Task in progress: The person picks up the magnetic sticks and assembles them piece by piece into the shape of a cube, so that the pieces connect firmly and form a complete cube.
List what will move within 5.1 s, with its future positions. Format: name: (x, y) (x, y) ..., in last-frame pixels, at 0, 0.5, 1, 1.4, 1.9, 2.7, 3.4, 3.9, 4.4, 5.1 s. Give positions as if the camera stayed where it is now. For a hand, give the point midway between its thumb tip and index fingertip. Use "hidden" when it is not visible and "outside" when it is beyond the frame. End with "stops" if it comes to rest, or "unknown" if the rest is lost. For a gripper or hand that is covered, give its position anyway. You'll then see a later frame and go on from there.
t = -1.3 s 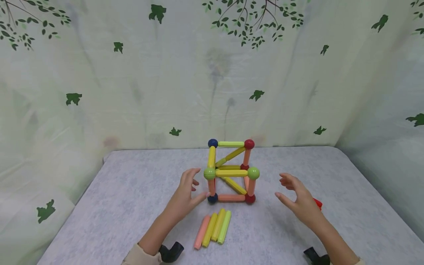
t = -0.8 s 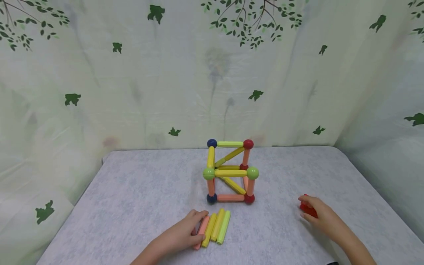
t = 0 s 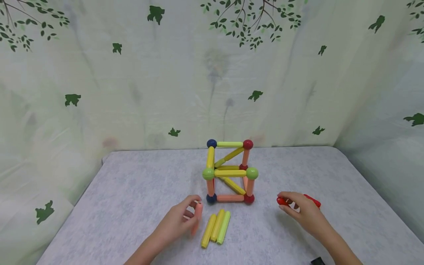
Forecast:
long pink magnetic stick: (197, 219) (214, 197) (225, 192) (226, 191) (226, 186) (226, 184) (217, 173) (214, 169) hidden hidden
short red magnetic stick: (284, 201) (246, 198) (240, 195) (241, 195) (240, 192) (241, 194) (227, 190) (226, 187) (216, 180) hidden
left hand: (197, 208) (205, 195) (214, 190) (214, 190) (205, 177) (205, 173) (198, 156) (231, 173) (220, 171) (203, 169)
right hand: (272, 203) (236, 199) (230, 197) (226, 195) (224, 191) (246, 177) (235, 177) (254, 152) (251, 160) (242, 173)

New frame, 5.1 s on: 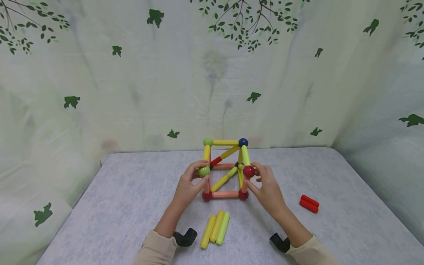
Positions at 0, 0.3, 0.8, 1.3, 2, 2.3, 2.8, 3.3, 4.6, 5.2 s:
long lime green magnetic stick: (223, 228) (223, 228) (226, 232) (226, 182) (229, 172) stops
long yellow magnetic stick: (208, 232) (208, 232) (208, 232) (208, 232) (208, 232) (208, 232) (208, 232) (206, 232) (206, 204) (219, 189)
short red magnetic stick: (309, 207) (309, 207) (309, 207) (309, 207) (309, 207) (309, 207) (309, 207) hidden (260, 199) (234, 192)
left hand: (202, 171) (202, 171) (202, 171) (202, 171) (202, 171) (203, 171) (197, 175) (206, 217) (201, 194) (208, 187)
right hand: (241, 174) (233, 194) (222, 231) (222, 186) (224, 174) (221, 174) (246, 174) (291, 196) (250, 199) (224, 193)

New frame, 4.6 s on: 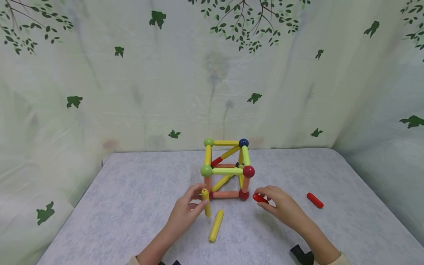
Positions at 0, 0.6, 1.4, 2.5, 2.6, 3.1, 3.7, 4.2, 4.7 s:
long yellow magnetic stick: (207, 203) (220, 189) (220, 194) (221, 183) stops
short red magnetic stick: (260, 199) (234, 192) (233, 192) (234, 189) stops
short red magnetic stick: (315, 200) (315, 200) (315, 200) (315, 200) (315, 200) (315, 200) (315, 200) (314, 199) (304, 191)
left hand: (202, 194) (209, 187) (218, 192) (202, 175) (203, 172) (204, 172) (207, 203) (214, 221) (211, 209)
right hand: (250, 199) (225, 193) (223, 193) (220, 188) (221, 187) (222, 185) (259, 192) (299, 193) (293, 191)

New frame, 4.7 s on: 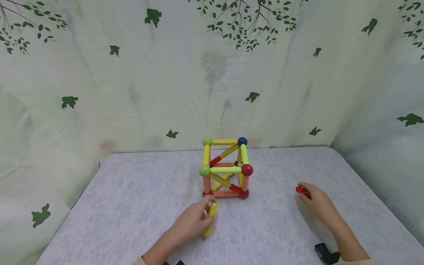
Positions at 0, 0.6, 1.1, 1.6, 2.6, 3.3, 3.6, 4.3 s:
long yellow magnetic stick: (210, 219) (205, 180) (213, 149) (223, 144) (220, 146) (219, 144) (219, 146) (219, 149)
short red magnetic stick: (302, 191) (256, 154) (240, 156) (236, 159) (236, 159) hidden hidden hidden
left hand: (209, 209) (199, 175) (205, 143) (214, 137) (209, 138) (205, 140) (205, 144) (204, 148)
right hand: (291, 190) (248, 155) (231, 157) (228, 159) (227, 160) (218, 147) (217, 150) (217, 153)

